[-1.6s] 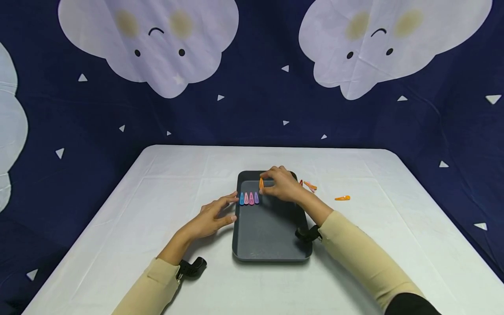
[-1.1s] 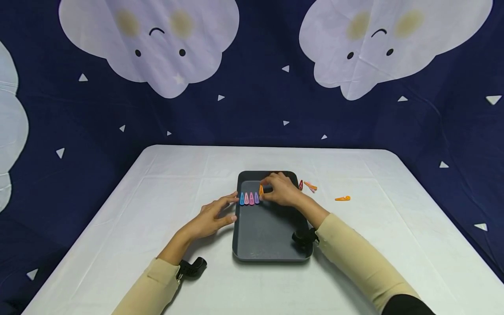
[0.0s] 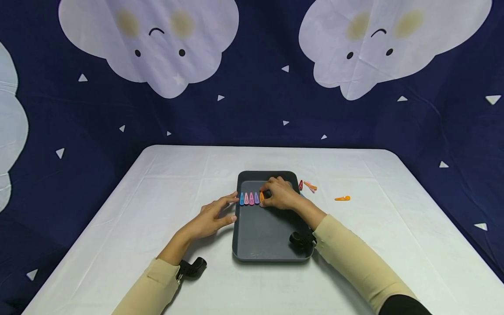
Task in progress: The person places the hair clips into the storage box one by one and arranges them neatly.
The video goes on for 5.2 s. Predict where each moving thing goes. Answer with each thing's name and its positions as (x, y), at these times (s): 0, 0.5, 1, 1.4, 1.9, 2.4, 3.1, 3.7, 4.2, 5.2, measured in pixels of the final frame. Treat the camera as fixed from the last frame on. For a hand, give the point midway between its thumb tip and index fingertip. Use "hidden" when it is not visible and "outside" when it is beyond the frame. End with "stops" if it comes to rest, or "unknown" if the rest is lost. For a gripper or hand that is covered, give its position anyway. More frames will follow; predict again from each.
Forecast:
right hand: (260, 198) (260, 198) (260, 196) (267, 184) (285, 178) (305, 179) (326, 188) (336, 195) (339, 200) (343, 196)

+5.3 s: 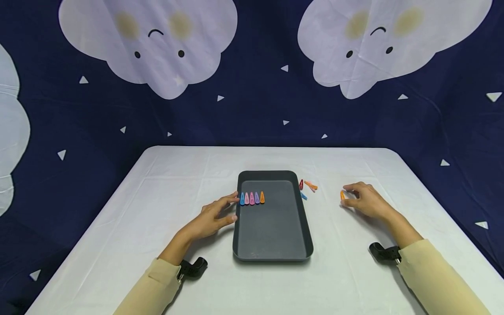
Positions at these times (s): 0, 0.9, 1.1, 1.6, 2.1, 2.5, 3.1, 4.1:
orange hair clip: (343, 197) (343, 196) (343, 196) (343, 196) (342, 197) (342, 197) (333, 191) (300, 185)
right hand: (344, 195) (343, 197) (343, 197) (342, 197) (343, 198) (342, 198) (333, 191) (300, 187)

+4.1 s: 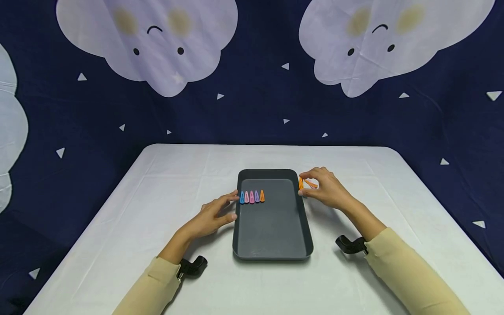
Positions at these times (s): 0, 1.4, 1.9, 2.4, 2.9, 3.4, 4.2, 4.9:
orange hair clip: (301, 184) (272, 187) (269, 192) stops
right hand: (300, 186) (270, 188) (267, 192) (266, 195) (266, 196) (266, 197) (267, 193) (286, 176)

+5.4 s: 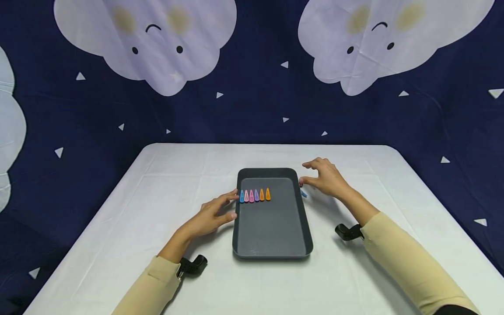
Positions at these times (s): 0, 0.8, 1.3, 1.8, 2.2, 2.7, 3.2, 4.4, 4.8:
right hand: (303, 172) (321, 176) (322, 177) (319, 180) (315, 180) (313, 179) (312, 181) stops

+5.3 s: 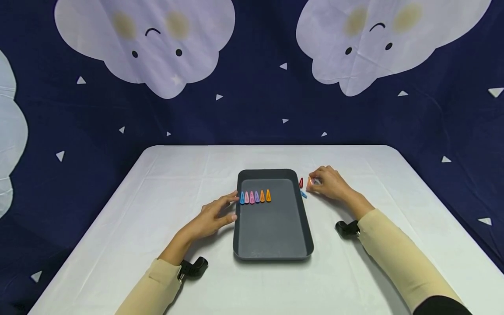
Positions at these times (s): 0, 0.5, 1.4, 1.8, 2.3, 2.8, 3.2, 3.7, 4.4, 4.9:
orange hair clip: (310, 183) (307, 176) (289, 175) (281, 179) (274, 186) (272, 191) (272, 193) stops
right hand: (310, 183) (308, 176) (290, 175) (281, 179) (273, 186) (272, 190) (272, 193) stops

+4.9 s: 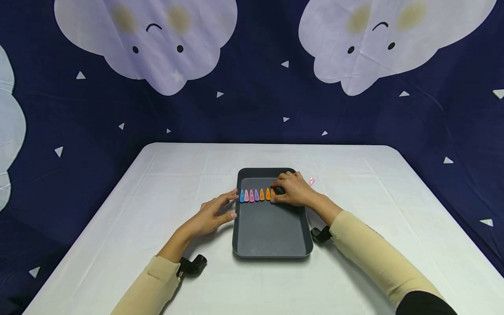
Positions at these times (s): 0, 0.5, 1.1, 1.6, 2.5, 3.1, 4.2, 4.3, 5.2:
right hand: (272, 193) (278, 183) (298, 174) (307, 175) (312, 183) (313, 192) (311, 187) stops

